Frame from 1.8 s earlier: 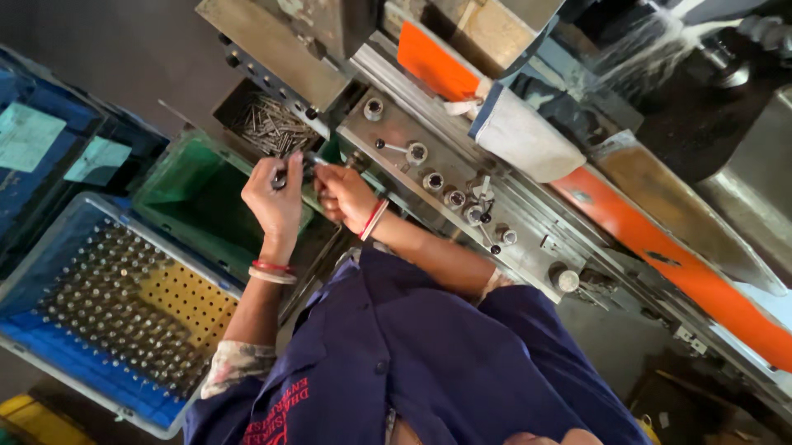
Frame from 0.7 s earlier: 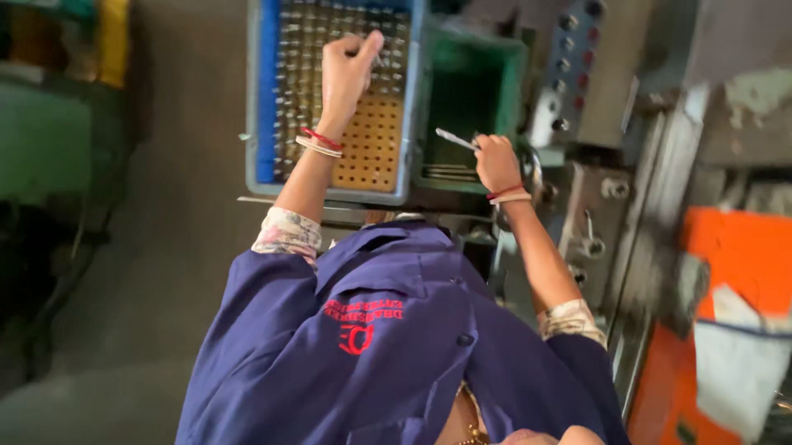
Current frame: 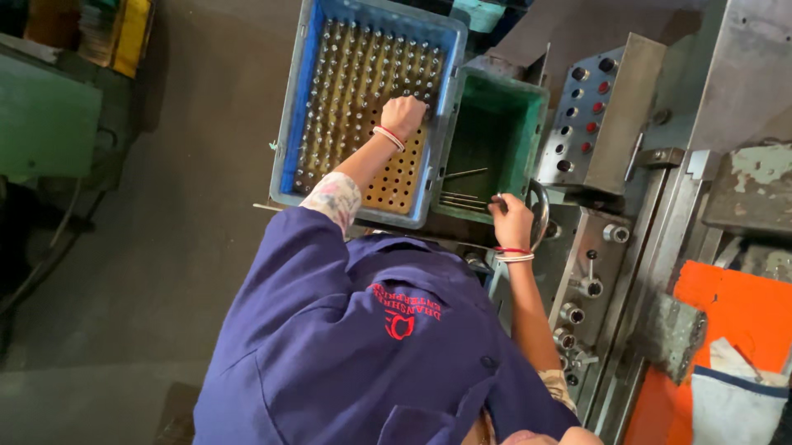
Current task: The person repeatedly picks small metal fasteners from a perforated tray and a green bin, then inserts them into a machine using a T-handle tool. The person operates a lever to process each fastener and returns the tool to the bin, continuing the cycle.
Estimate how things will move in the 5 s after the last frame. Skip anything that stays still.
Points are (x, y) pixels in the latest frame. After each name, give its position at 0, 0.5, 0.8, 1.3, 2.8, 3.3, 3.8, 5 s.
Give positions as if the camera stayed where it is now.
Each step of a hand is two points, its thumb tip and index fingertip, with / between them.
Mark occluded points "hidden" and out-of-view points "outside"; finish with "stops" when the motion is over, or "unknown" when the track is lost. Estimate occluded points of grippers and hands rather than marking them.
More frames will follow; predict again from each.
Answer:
T-handle tool: (499, 203) (505, 179) (537, 229) (537, 263) (518, 303) hidden hidden hidden
chrome feed handwheel: hidden hidden hidden (509, 418) (509, 418) (509, 418) (504, 406) (498, 403)
steel pin with collar: hidden (488, 149) (522, 192) (556, 214) (537, 278) (513, 245) (490, 223) (567, 199)
left hand: (431, 99)/(424, 109) (499, 135)/(480, 153) (528, 167)/(529, 179) (567, 224)/(569, 212) (555, 305)/(535, 292) (564, 213)/(548, 221) (511, 224)/(524, 202) (587, 208)/(585, 216)
right hand: (488, 200)/(494, 192) (508, 190)/(505, 190) (535, 236)/(538, 242) (526, 271)/(525, 275) (502, 310)/(497, 335) (543, 351)/(524, 363) (504, 408)/(489, 402) (497, 430)/(503, 435)

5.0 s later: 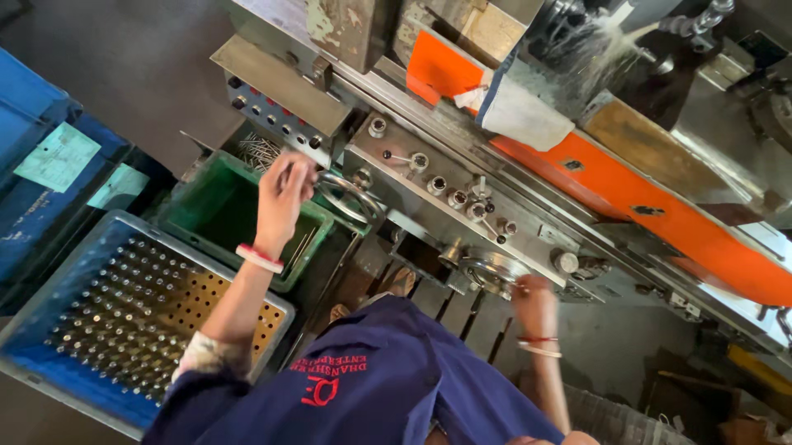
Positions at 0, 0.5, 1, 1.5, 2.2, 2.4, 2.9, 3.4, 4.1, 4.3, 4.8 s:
steel pin with collar: (290, 177) (572, 18) hidden hidden (602, 81) (602, 76) (606, 75) (600, 75) (622, 43) (627, 44) (620, 39)
steel pin with collar: hidden (630, 38) (630, 38) (630, 38) (631, 35) (627, 33) (628, 34) (578, 40) (606, 37) (610, 36) (604, 47)
left hand: (303, 163)/(313, 166) (589, 7)/(596, 15) (625, 38)/(619, 49) (620, 6)/(620, 25) (613, 3)/(620, 18) outside/(621, 19) (613, 5)/(600, 11) (615, 40)/(592, 32) (593, 17)/(586, 18) (593, 18)/(580, 18) (599, 14)/(597, 11)
right hand: (515, 288)/(520, 283) outside outside outside outside outside outside outside outside outside outside

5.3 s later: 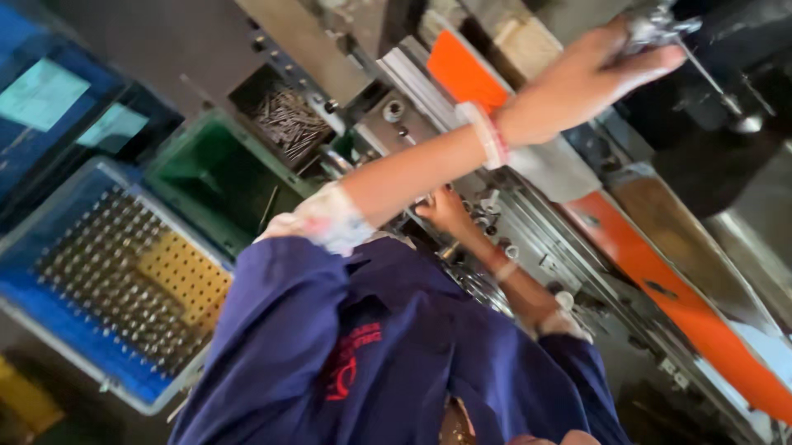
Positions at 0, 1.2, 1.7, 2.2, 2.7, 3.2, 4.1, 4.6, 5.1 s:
T-handle tool: hidden (274, 144) (253, 157) (245, 189) (289, 192) (256, 188) (317, 208) (338, 213) (329, 220)
steel pin with collar: (646, 35) (221, 158) (241, 204) (108, 196) hidden hidden hidden hidden hidden
steel pin with collar: hidden hidden hidden hidden hidden (175, 200) (309, 171) (301, 193) (314, 197)
left hand: (631, 70)/(628, 44) (233, 139)/(233, 149) (239, 136)/(252, 149) (111, 173)/(136, 184) (169, 206)/(177, 209) (176, 197)/(183, 202) (299, 147)/(315, 151) (323, 188)/(317, 186) (334, 195)/(332, 209)
right hand: (410, 204)/(421, 167) (281, 139)/(286, 158) (255, 153)/(264, 157) (258, 191)/(255, 184) (282, 199)/(282, 190) (265, 197)/(259, 180) (316, 217)/(327, 212) (352, 215)/(351, 216) (338, 234)/(336, 225)

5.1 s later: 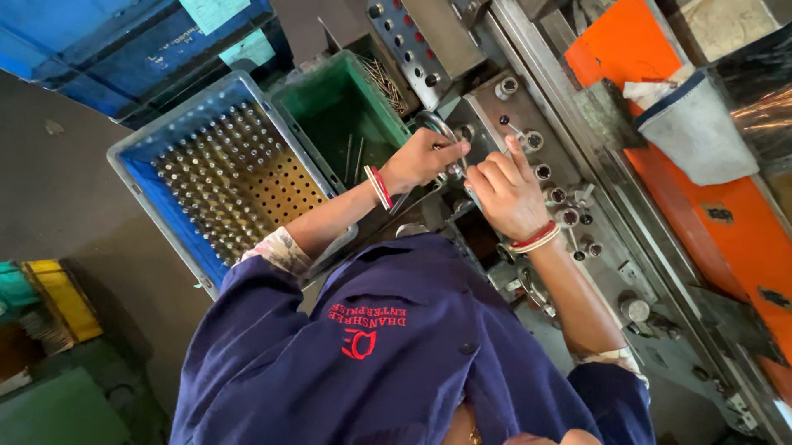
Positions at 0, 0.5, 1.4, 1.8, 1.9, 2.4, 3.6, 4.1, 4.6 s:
T-handle tool: (464, 167) (454, 191) (527, 286) (526, 302) (527, 301) (526, 309) hidden outside outside
steel pin with collar: (443, 147) (447, 161) (402, 176) (377, 174) (385, 175) (389, 171) (764, 133) (787, 140) outside
left hand: (467, 147)/(454, 164) (475, 160)/(457, 176) (401, 137)/(405, 141) (370, 130)/(377, 133) (378, 130)/(385, 132) (382, 123)/(387, 126) outside outside outside
right hand: (468, 183)/(472, 173) (448, 205)/(451, 223) (520, 273)/(522, 293) (522, 291)/(524, 310) (522, 291)/(523, 307) (521, 296)/(525, 318) unknown

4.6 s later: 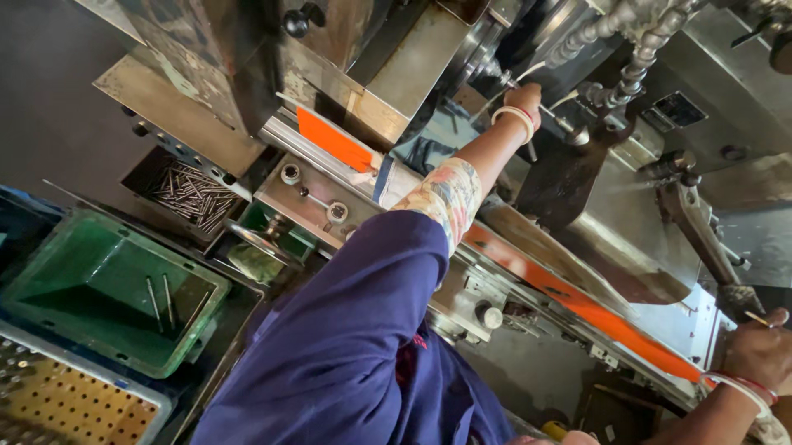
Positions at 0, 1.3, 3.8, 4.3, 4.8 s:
T-handle tool: (759, 320) (756, 325) (750, 334) (550, 375) (471, 295)
steel pin with collar: (547, 112) (539, 103) (531, 105) hidden hidden
steel pin with collar: (530, 146) (524, 142) (539, 106) hidden hidden
left hand: (539, 74)/(534, 80) (525, 57)/(544, 80) (514, 74)/(516, 72) unknown
right hand: (782, 315)/(756, 334) (779, 324)/(756, 341) (752, 341)/(753, 344) (556, 349)/(562, 345) (465, 283)/(468, 284)

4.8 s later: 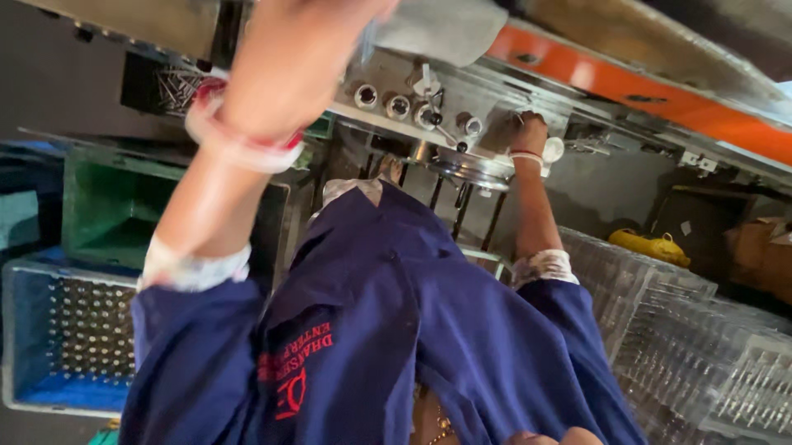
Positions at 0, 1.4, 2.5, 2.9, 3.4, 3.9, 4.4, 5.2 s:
T-handle tool: (520, 120) (337, 212) (354, 217) (360, 231) (345, 232) (351, 224) (349, 234) (350, 237)
steel pin with collar: hidden (324, 211) (350, 221) (343, 207) (311, 213) (334, 214) (329, 218) (342, 201)
left hand: (361, 35)/(368, 19) (312, 183)/(341, 186) (349, 189)/(370, 190) (339, 195)/(352, 203) (298, 183)/(323, 197) (335, 188)/(349, 204) (324, 202)/(354, 196) (337, 206)/(356, 201)
right hand: (510, 108)/(515, 108) (351, 212)/(336, 204) (359, 221)/(351, 213) (352, 233)/(359, 227) (347, 234)/(338, 227) (350, 235)/(355, 228) (344, 240)/(345, 229) (356, 231)/(339, 220)

